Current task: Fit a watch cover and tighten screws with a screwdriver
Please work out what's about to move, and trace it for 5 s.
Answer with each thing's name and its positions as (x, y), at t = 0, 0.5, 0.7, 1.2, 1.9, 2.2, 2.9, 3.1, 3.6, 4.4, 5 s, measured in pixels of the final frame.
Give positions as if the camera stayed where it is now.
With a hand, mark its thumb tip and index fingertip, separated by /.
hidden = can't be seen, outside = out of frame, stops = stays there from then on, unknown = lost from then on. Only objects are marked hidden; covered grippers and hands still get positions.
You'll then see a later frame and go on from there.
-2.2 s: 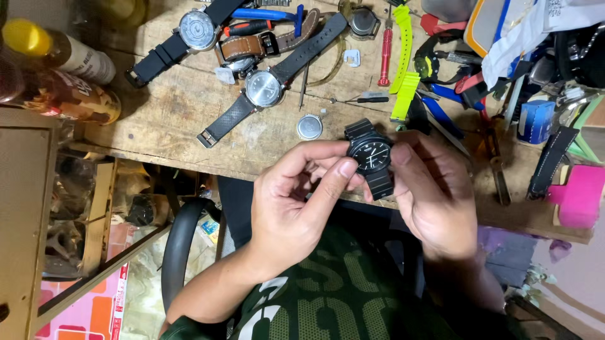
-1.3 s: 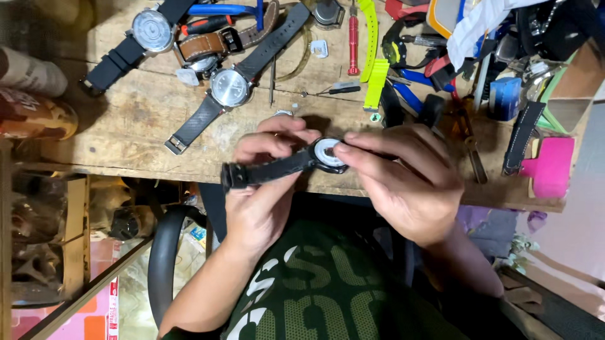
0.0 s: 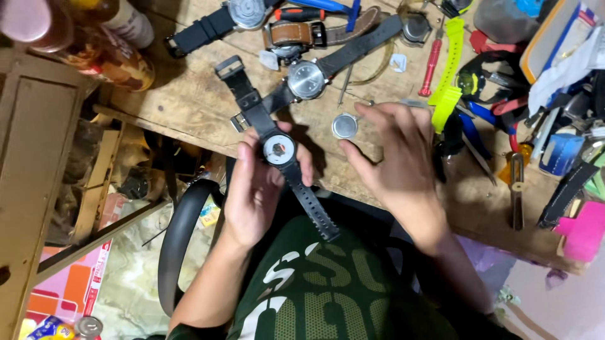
black wristwatch: (279, 149) (287, 149) (294, 150) (323, 159) (293, 144) (298, 144) (375, 176) (372, 176) (374, 179) (358, 153) (364, 161)
round silver watch back cover: (345, 126) (348, 124) (373, 121) (371, 157) (491, 142) (476, 148) (376, 173) (372, 175) (374, 177) (493, 203) (363, 158)
left hand: (241, 148)/(290, 131) (247, 146)/(312, 117) (248, 146)/(312, 108) (272, 155)/(339, 113) (278, 149)/(310, 119) (286, 149)/(314, 126) (345, 164)/(396, 147) (343, 162)/(390, 145) (348, 167)/(394, 148) (365, 176)/(356, 114) (371, 182)/(368, 144)
right hand: (342, 145)/(359, 105) (343, 138)/(358, 115) (362, 137)/(389, 110) (350, 161)/(382, 138) (511, 144)/(478, 137) (480, 146)/(478, 172) (372, 191)/(396, 157) (366, 191)/(386, 158) (367, 193)/(388, 160) (488, 239)/(524, 184) (359, 171)/(390, 160)

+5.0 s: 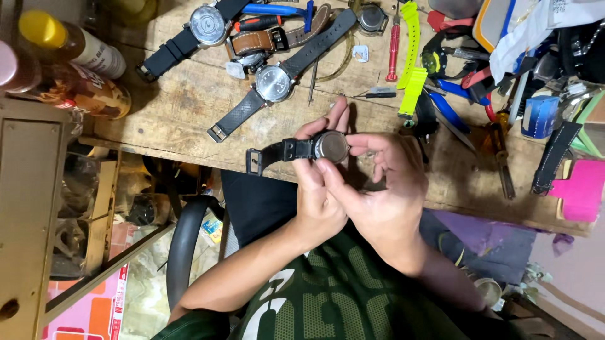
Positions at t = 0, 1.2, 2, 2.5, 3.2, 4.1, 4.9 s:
black wristwatch: (327, 147) (345, 152) (356, 165) (358, 163) (356, 166) (308, 144) (307, 142)
round silver watch back cover: (332, 146) (346, 151) (356, 164) (359, 162) (357, 165) (309, 144) (307, 142)
left hand: (336, 166)/(330, 131) (352, 160)/(352, 119) (360, 172)/(361, 124) (354, 166)/(371, 146) (354, 168)/(368, 147) (305, 144)/(318, 134) (303, 141)/(316, 132)
right hand: (327, 159)/(354, 143) (403, 208)/(404, 179) (371, 159)/(370, 145) (368, 157)/(375, 146) (369, 158)/(377, 153) (371, 141)/(379, 142) (389, 139)/(393, 134)

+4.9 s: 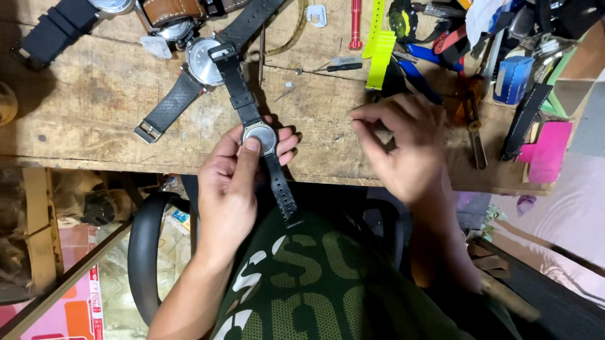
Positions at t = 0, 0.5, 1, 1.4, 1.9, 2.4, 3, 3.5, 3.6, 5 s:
black wristwatch: (259, 139) (292, 144) (295, 145) (296, 147) (296, 147) (296, 146) (297, 145) (295, 146) (294, 147) (286, 141)
round silver watch back cover: (260, 139) (293, 144) (296, 145) (297, 147) (297, 147) (298, 146) (299, 145) (297, 146) (296, 147) (287, 141)
red precision screwdriver: (355, 19) (355, 19) (355, 19) (355, 19) (355, 19) (355, 19) (355, 19) (355, 19) (355, 19) outside
left hand: (253, 140)/(270, 125) (288, 143)/(305, 130) (293, 146)/(307, 131) (292, 146)/(307, 131) (295, 147)/(310, 137) (294, 149)/(308, 132) (293, 148)/(306, 130) (294, 149)/(303, 127) (293, 150)/(303, 128) (283, 141)/(298, 130)
right hand: (356, 124)/(359, 119) (337, 126)/(342, 129) (328, 132)/(328, 128) (313, 132)/(308, 129) (308, 136)/(308, 134) (309, 136)/(309, 131) (312, 132)/(313, 130) (312, 132)/(311, 128) (311, 132)/(314, 126) (342, 20)/(370, 26)

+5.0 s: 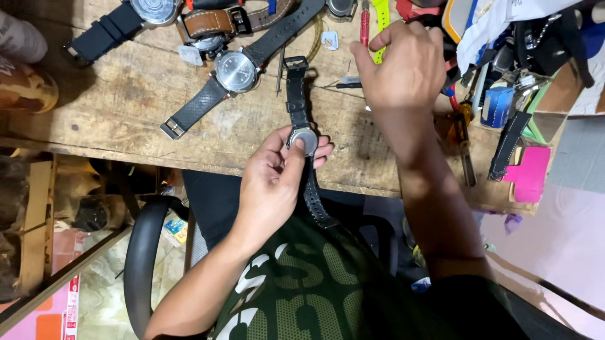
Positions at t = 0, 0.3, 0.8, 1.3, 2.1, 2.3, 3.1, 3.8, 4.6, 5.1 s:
red precision screwdriver: (365, 25) (399, 32) (381, 149) (360, 155) (352, 154) (346, 148) (354, 146) stops
left hand: (300, 140)/(313, 133) (302, 141)/(313, 135) (303, 140)/(311, 130) (308, 143)/(314, 130) (309, 144)/(314, 135) (308, 147)/(312, 131) stops
right hand: (354, 44)/(377, 50) (405, 37)/(410, 51) (368, 159)/(374, 141) (350, 159)/(350, 141) (345, 155)/(344, 140) (345, 155)/(348, 140) (345, 151)/(350, 147) (336, 160)/(351, 133) (343, 154)/(349, 140) (337, 149)/(350, 141)

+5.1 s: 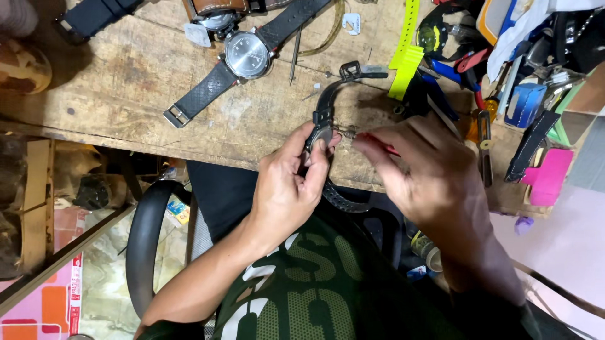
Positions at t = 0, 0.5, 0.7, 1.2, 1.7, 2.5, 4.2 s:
black wristwatch: (320, 137) (322, 137) (322, 138) (322, 138) (304, 128) (307, 129) (309, 123)
round silver watch back cover: (322, 136) (323, 136) (324, 137) (324, 137) (305, 128) (308, 130) (309, 123)
red precision screwdriver: (376, 143) (379, 145) (381, 145) (383, 145) (400, 134) (374, 134) hidden
left hand: (322, 147)/(327, 128) (323, 146)/(329, 125) (324, 147)/(333, 129) (325, 146)/(327, 121) (302, 131)/(314, 114) (312, 139)/(318, 121) (314, 133)/(320, 109)
right hand: (354, 147)/(370, 139) (357, 160)/(369, 123) (362, 145)/(369, 137) (359, 147)/(364, 135) (370, 145)/(395, 120) (367, 134)/(364, 121) unknown

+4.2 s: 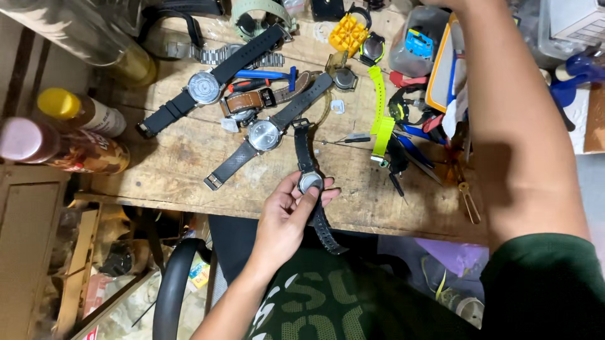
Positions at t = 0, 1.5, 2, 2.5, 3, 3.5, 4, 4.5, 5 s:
black wristwatch: (311, 183) (311, 187) (312, 188) (313, 190) (318, 192) stops
round silver watch back cover: (311, 183) (311, 187) (312, 188) (313, 190) (319, 192) stops
red precision screwdriver: hidden hidden (377, 186) (362, 185) (361, 180) (345, 175) (342, 172) (344, 167) (347, 163)
left hand: (316, 190)/(319, 172) (316, 193)/(318, 175) (313, 196)/(318, 180) (317, 200)/(319, 177) (320, 202)/(323, 178) (317, 202)/(321, 176) (316, 205)/(321, 179) stops

